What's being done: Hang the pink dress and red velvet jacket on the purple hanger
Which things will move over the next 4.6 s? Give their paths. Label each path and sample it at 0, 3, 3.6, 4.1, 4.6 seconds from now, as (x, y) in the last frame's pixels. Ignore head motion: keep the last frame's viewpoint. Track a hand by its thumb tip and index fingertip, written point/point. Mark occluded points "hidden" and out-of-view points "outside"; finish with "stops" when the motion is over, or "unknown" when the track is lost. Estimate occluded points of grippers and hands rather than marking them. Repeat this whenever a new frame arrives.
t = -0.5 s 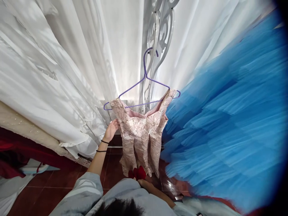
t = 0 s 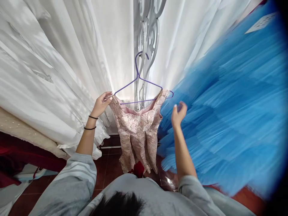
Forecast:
pink brocade dress: (138, 132) hidden (136, 143) (131, 133) (139, 131)

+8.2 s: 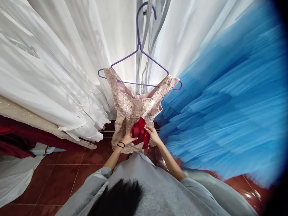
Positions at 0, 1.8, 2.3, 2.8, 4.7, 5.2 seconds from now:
red velvet jacket: (140, 132) (153, 137) (134, 138) (132, 144) (119, 99) (96, 99)
right hand: (145, 128)/(142, 128) (174, 116)/(168, 117) (165, 128)/(161, 125) (156, 135)/(153, 134) (113, 98)/(112, 98) unknown

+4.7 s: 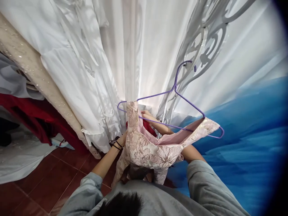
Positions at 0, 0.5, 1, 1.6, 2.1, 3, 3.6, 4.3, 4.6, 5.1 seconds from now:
red velvet jacket: (146, 126) (126, 118) (125, 115) (127, 108) (146, 98) (148, 112) (147, 121) (157, 120) (157, 124) (163, 124)
left hand: (132, 126)/(135, 126) (124, 112)/(126, 112) (129, 103)/(126, 98) (129, 82)/(128, 88) (139, 76)/(141, 82) (147, 96)/(146, 95) (140, 103)/(131, 105) (141, 107)/(131, 109) (140, 108)/(132, 111) (140, 108)/(137, 106)

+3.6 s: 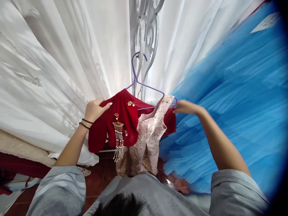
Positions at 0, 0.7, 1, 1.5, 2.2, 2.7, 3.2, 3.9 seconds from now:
pink brocade dress: (146, 137) (146, 137) (146, 137) (146, 137) (146, 137) (146, 137) (138, 157) (137, 155)
red velvet jacket: (122, 119) (130, 115) (131, 118) (137, 116) (141, 115) (142, 118) (143, 116) hidden
left hand: (110, 103)/(101, 108) (111, 107)/(101, 112) (111, 108)/(103, 114) (111, 108)/(107, 107) (135, 106)/(134, 109) (140, 101)/(144, 103) (153, 101)/(141, 104) (134, 90)/(130, 89)
right hand: (178, 107)/(177, 105) (181, 90)/(183, 83) (165, 105)/(165, 97) (134, 124)/(134, 113) (155, 126)/(155, 132) (120, 131)/(117, 120) (147, 147)/(147, 146) unknown

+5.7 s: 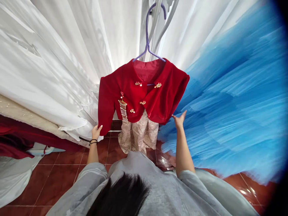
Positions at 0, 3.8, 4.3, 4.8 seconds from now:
pink brocade dress: (139, 133) (137, 116) (137, 117) (139, 117)
red velvet jacket: (142, 96) (155, 146) (148, 152) (140, 158)
left hand: (102, 125)/(102, 125) (123, 120)/(119, 116) (123, 121)/(119, 119) (105, 94)/(99, 86)
right hand: (170, 113)/(178, 110) (146, 144)/(147, 145) unknown

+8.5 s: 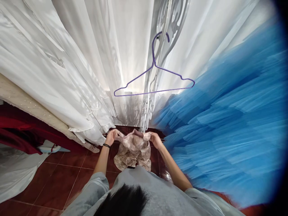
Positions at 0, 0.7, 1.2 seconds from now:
pink brocade dress: (134, 149) (128, 126) (140, 127)
left hand: (118, 128)/(118, 131) (112, 97)/(109, 92) (131, 94)/(129, 93)
right hand: (149, 132)/(149, 135) (155, 117)/(159, 111) (174, 121)/(176, 118)

